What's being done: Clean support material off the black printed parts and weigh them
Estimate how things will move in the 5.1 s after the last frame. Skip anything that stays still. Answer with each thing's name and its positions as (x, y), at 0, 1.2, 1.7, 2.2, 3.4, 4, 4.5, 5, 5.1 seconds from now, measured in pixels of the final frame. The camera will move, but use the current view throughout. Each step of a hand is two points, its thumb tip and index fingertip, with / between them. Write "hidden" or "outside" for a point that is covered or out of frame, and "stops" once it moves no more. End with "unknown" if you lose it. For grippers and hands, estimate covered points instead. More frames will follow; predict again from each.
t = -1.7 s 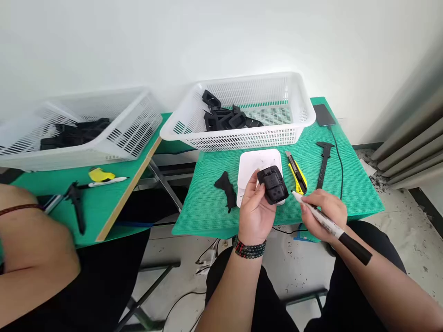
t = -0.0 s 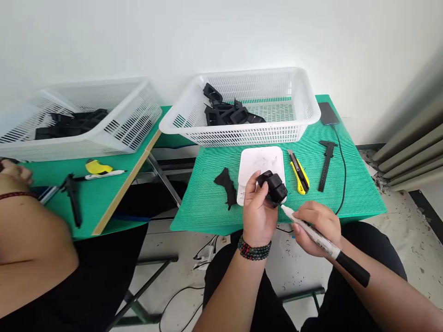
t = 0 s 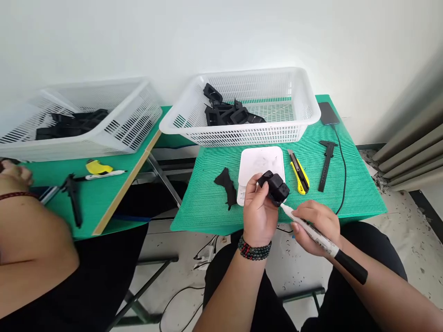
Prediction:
black printed rectangular part: (274, 187) (279, 182) (267, 183) (270, 183) (294, 187) (295, 174) (276, 102) (264, 110) (261, 112)
white marker with black cap: (324, 243) (328, 232) (313, 173) (310, 181) stops
left hand: (268, 181)/(259, 174) (272, 182)/(263, 184) (257, 179)/(251, 178) (260, 182)/(259, 174) (294, 202)/(290, 178) (293, 190)/(289, 162) (276, 111)/(272, 88) (282, 125)/(279, 124) (283, 124)/(281, 122)
right hand: (294, 223)/(289, 218) (298, 212)/(296, 216) (313, 168)/(301, 161) (327, 157)/(317, 153) (294, 194)/(299, 165) (296, 181)/(297, 157) (279, 114)/(280, 98) (286, 107)/(282, 106) (286, 106)/(283, 106)

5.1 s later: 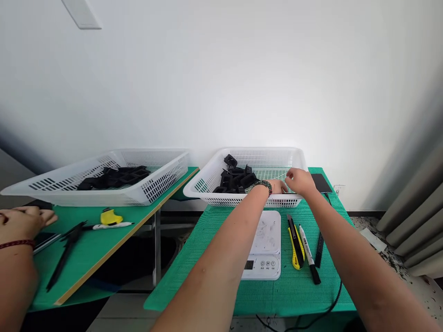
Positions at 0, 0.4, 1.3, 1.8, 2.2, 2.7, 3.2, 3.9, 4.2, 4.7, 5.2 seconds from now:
black printed rectangular part: (268, 183) (260, 187) stops
black printed rectangular part: hidden hidden hidden (234, 172) (198, 202) hidden (280, 328) (236, 233) (242, 237) (268, 232) (267, 234)
left hand: (286, 190)/(284, 189) (269, 181)/(267, 178) (236, 195)/(241, 189) (237, 175)/(236, 167) (195, 201)/(188, 183) unknown
right hand: (288, 178)/(286, 178) (290, 177)/(290, 176) (290, 177)/(289, 176) (290, 172)/(291, 172) (292, 176)/(293, 175) (306, 206)/(306, 208) (382, 226)/(364, 245) (266, 282)/(273, 283) (256, 274)/(257, 254) (270, 243)/(276, 229) (268, 239)/(273, 230)

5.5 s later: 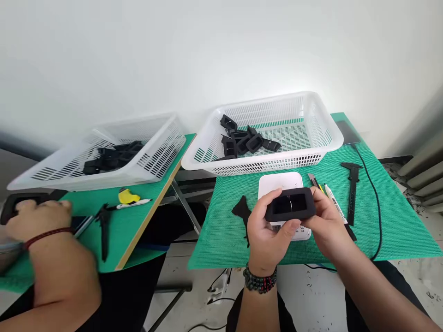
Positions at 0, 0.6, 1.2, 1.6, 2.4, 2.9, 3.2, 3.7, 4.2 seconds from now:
black printed rectangular part: (290, 205) (297, 205) (291, 200) (288, 200) (283, 196) stops
left hand: (299, 219)/(283, 192) (270, 197)/(282, 215) (270, 194)/(273, 217) (265, 193)/(269, 214) (275, 195)/(270, 184) (252, 193)/(253, 191) (239, 196)/(241, 193) (229, 199)/(232, 195) (230, 199)/(233, 196)
right hand: (293, 215)/(302, 206) (316, 193)/(308, 217) (307, 190)/(301, 207) (307, 190)/(303, 210) (294, 205)/(292, 179) (301, 198)/(303, 176) (312, 192)/(311, 177) (315, 191)/(310, 183) (313, 195)/(307, 188)

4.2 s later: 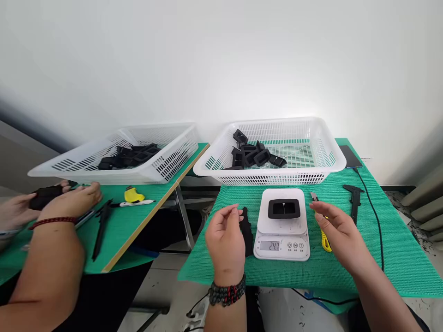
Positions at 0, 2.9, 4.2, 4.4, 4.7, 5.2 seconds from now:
black printed rectangular part: (284, 208) (284, 208) (272, 208) (268, 208) (257, 208) (282, 202)
yellow and black utility knife: (323, 229) (323, 229) (322, 215) (316, 218) stops
left hand: (234, 209)/(237, 206) (252, 204)/(258, 217) (269, 204)/(268, 216) (255, 203)/(261, 216) (231, 203)/(251, 201) (275, 211)/(281, 203)
right hand: (314, 213)/(309, 206) (293, 289)/(287, 298) (319, 232)/(324, 215) (318, 230)/(322, 219) (321, 233)/(323, 229) (316, 231)/(309, 216)

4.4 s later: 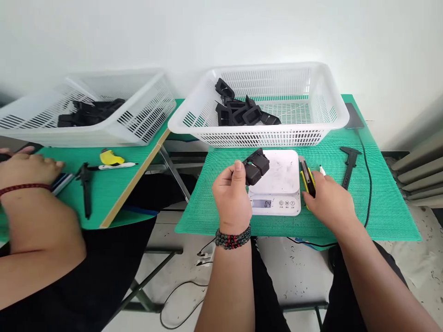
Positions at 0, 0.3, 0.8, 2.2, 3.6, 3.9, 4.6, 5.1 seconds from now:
black printed rectangular part: (255, 167) (242, 167) (270, 162) (284, 166) (291, 167) (288, 162) (282, 167) (277, 168)
yellow and black utility knife: (307, 179) (308, 179) (307, 172) (329, 176) (331, 163) (330, 163) (315, 173) (323, 172)
left hand: (238, 160)/(248, 176) (210, 160)/(236, 160) (263, 170)/(270, 163) (287, 179)/(286, 175) (290, 180)/(294, 177) (296, 179)/(298, 167) (280, 171)/(283, 170) (273, 170)/(274, 166)
right hand: (308, 191)/(313, 181) (310, 193)/(312, 190) (306, 190)/(300, 176) (312, 194)/(298, 189) (306, 188)/(298, 172) (308, 188)/(298, 171) (297, 194)/(289, 178) (310, 183)/(298, 178)

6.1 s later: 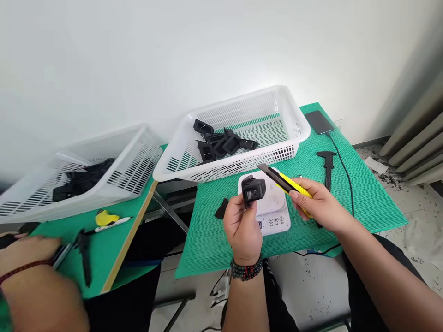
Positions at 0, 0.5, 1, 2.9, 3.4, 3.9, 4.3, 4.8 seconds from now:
black printed rectangular part: (253, 190) (255, 193) (259, 195) (283, 186) (256, 200) (247, 196) (262, 201) (244, 202)
yellow and black utility knife: (286, 184) (281, 200) (292, 193) (294, 198) (271, 187) (280, 196) (287, 203) (271, 204)
left hand: (254, 201)/(254, 193) (253, 199)/(257, 193) (258, 209)/(265, 198) unknown
right hand: (287, 194)/(280, 189) (284, 200)/(286, 212) (293, 191)/(305, 205) (285, 189)/(294, 191) (258, 203)/(270, 196) (278, 216)/(280, 208) (289, 216)/(283, 206) (270, 214)/(268, 209)

